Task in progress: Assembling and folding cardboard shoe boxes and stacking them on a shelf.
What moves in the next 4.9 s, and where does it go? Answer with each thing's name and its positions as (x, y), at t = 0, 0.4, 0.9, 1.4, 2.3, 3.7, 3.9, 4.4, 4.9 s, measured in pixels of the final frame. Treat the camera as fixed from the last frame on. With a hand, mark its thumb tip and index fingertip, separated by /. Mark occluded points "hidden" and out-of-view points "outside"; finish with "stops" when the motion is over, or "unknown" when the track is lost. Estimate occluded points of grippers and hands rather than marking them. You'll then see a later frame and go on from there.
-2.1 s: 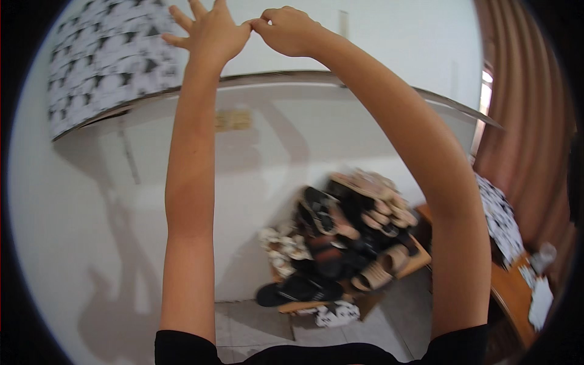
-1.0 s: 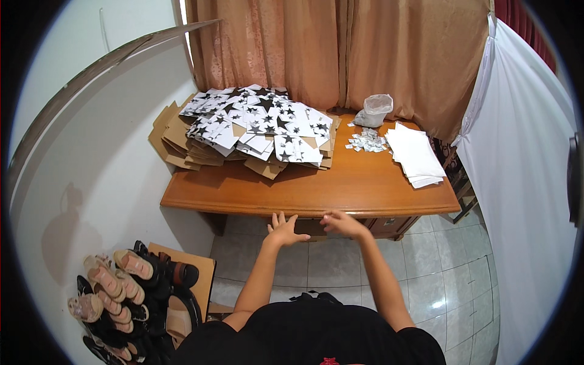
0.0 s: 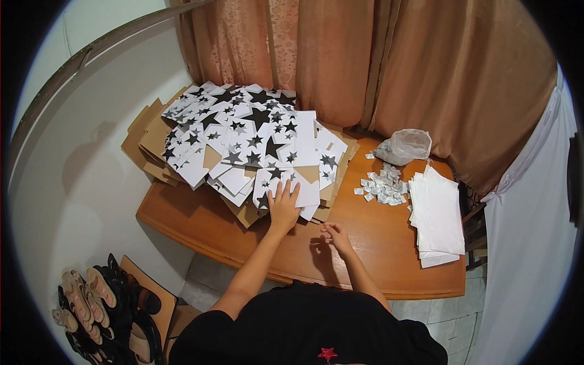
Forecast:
star-patterned cardboard shoe box: (288, 157) (273, 144) (328, 211) (370, 248) (365, 248) (358, 252) stops
left hand: (296, 205)/(296, 184) (260, 175)/(259, 166) (257, 224)/(248, 204) (302, 246)/(309, 245) (320, 256)/(312, 237) (343, 273)/(341, 240) (351, 284)/(354, 246) (342, 296)/(353, 252) (343, 295)/(348, 247)
right hand: (325, 226)/(323, 225) (335, 212)/(331, 210) (389, 236)/(388, 230) (414, 272)/(409, 269) (409, 263)/(418, 259) (393, 266)/(396, 246) (402, 261)/(415, 248) (409, 254)/(408, 245) (379, 256)/(398, 236)

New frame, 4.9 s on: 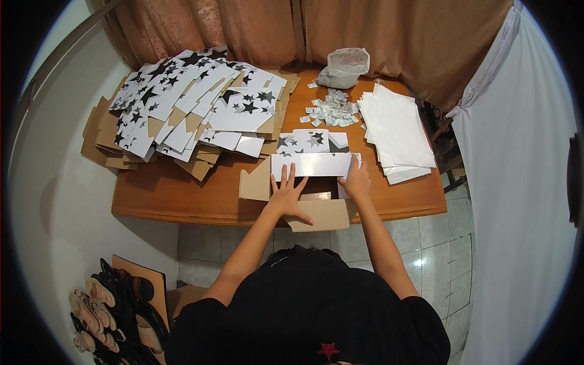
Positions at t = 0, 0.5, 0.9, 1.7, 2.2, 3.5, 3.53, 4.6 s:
star-patterned cardboard shoe box: (315, 181) (311, 181) (314, 180) (314, 178) (317, 175) (330, 157) (326, 153) (320, 158)
left hand: (310, 226)/(304, 176) (265, 179)/(241, 167) (309, 201)/(299, 175) (298, 220)/(300, 200) (294, 177)/(279, 161) (324, 183)/(293, 153) (326, 182)/(294, 150) (291, 163)/(285, 142)
right hand: (340, 180)/(355, 155) (336, 177)/(358, 156) (335, 175)/(358, 157) (345, 162)/(356, 156) (339, 175)/(358, 157) (370, 170)/(376, 166) (368, 171)/(372, 165) (355, 166)/(351, 166)

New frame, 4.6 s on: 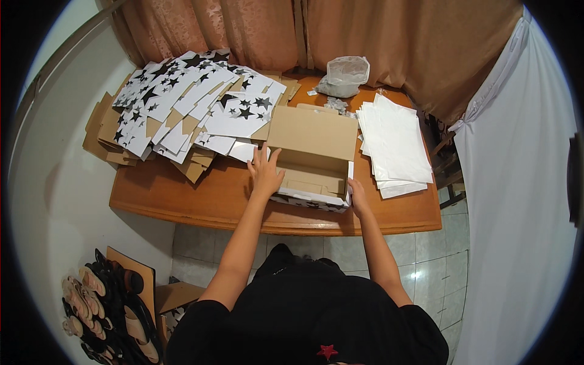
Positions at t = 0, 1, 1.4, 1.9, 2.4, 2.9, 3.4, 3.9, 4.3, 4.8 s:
white tissue paper sheet: (396, 141) (397, 137) (399, 139) (398, 159) (326, 131) (311, 159) (313, 168) (308, 167) stops
left hand: (282, 171)/(277, 150) (319, 158)/(312, 140) (380, 176)/(378, 167) (380, 165)/(379, 166) (300, 157)/(297, 142) (287, 182)/(278, 155) (288, 186)/(283, 159) (315, 194)/(307, 183) (321, 194)/(309, 186) (318, 183)/(307, 187)
right hand: (348, 178)/(345, 177) (366, 170)/(375, 160) (388, 179)/(390, 173) (385, 198)/(388, 185) (347, 191)/(345, 184) (329, 206)/(329, 204) (329, 189)/(332, 189) (316, 178)/(312, 171) (317, 171)/(315, 165) (330, 154)/(327, 148)

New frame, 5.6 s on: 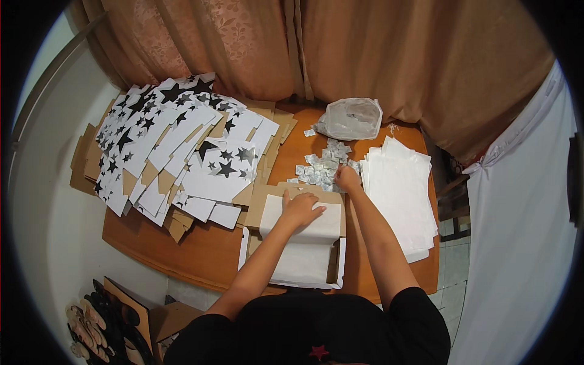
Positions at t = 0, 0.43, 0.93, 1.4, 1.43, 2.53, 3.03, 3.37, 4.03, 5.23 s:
star-patterned cardboard shoe box: (294, 245) (294, 245) (294, 245) (294, 245) (294, 245) (295, 245) (288, 262) (290, 253) (295, 250) (297, 250)
small silica gel packet: (339, 175) (318, 215) (291, 264) hidden hidden hidden hidden hidden hidden hidden
left hand: (323, 210)/(316, 201) (289, 211)/(283, 193) (276, 218)/(275, 215) (275, 259)/(273, 250) (277, 257)/(275, 248) (239, 218)/(252, 215) (266, 281)/(263, 275) (277, 273)/(275, 263) (287, 277)/(287, 267) (292, 263)/(286, 256)
right hand: (335, 177)/(336, 173) (319, 211)/(319, 208) (325, 224)/(330, 205) (309, 265)/(312, 257) (308, 264)/(311, 255) (374, 216)/(358, 203) (344, 278)/(341, 256) (313, 277)/(330, 256) (313, 268)/(329, 252) (302, 264)/(322, 243)

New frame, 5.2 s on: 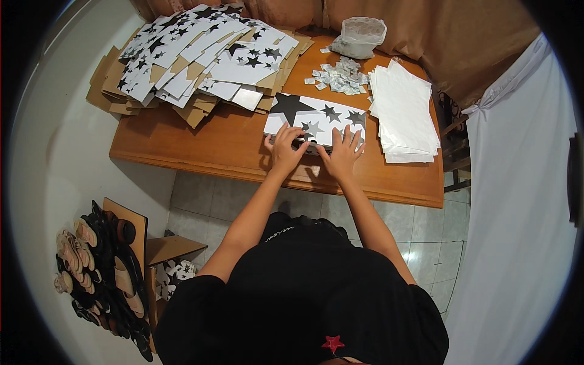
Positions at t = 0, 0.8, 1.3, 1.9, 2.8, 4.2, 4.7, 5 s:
star-patterned cardboard shoe box: (315, 123) (314, 124) (314, 122) (314, 119) (316, 137) outside hidden hidden
left hand: (307, 144)/(303, 136) (308, 146)/(305, 138) (310, 145)/(306, 137) (309, 139)/(305, 135) (302, 146)/(294, 130) outside unknown
right hand: (317, 148)/(336, 129) (318, 151)/(334, 132) (318, 147)/(334, 132) (317, 142)/(331, 132) (344, 139)/(359, 133) (181, 359)/(144, 349) unknown

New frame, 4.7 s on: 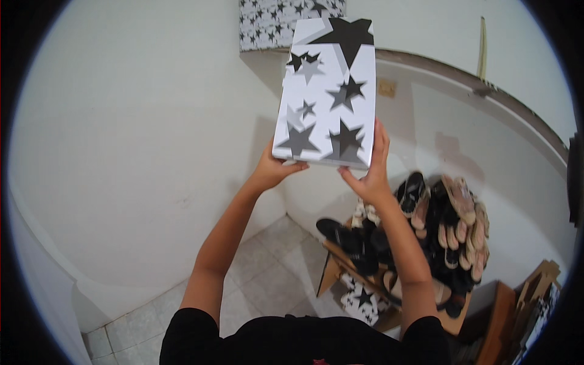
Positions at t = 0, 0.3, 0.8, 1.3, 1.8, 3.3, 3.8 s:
star-patterned cardboard shoe box: (327, 94) (306, 15) outside hidden hidden hidden hidden
left hand: (307, 167)/(297, 132) (294, 41)/(276, 25) outside outside outside (393, 78)/(395, 51) (412, 335)/(429, 323)
right hand: (343, 165)/(377, 122) (332, 42)/(348, 9) outside outside outside (395, 137)/(396, 127) (420, 362)/(440, 351)

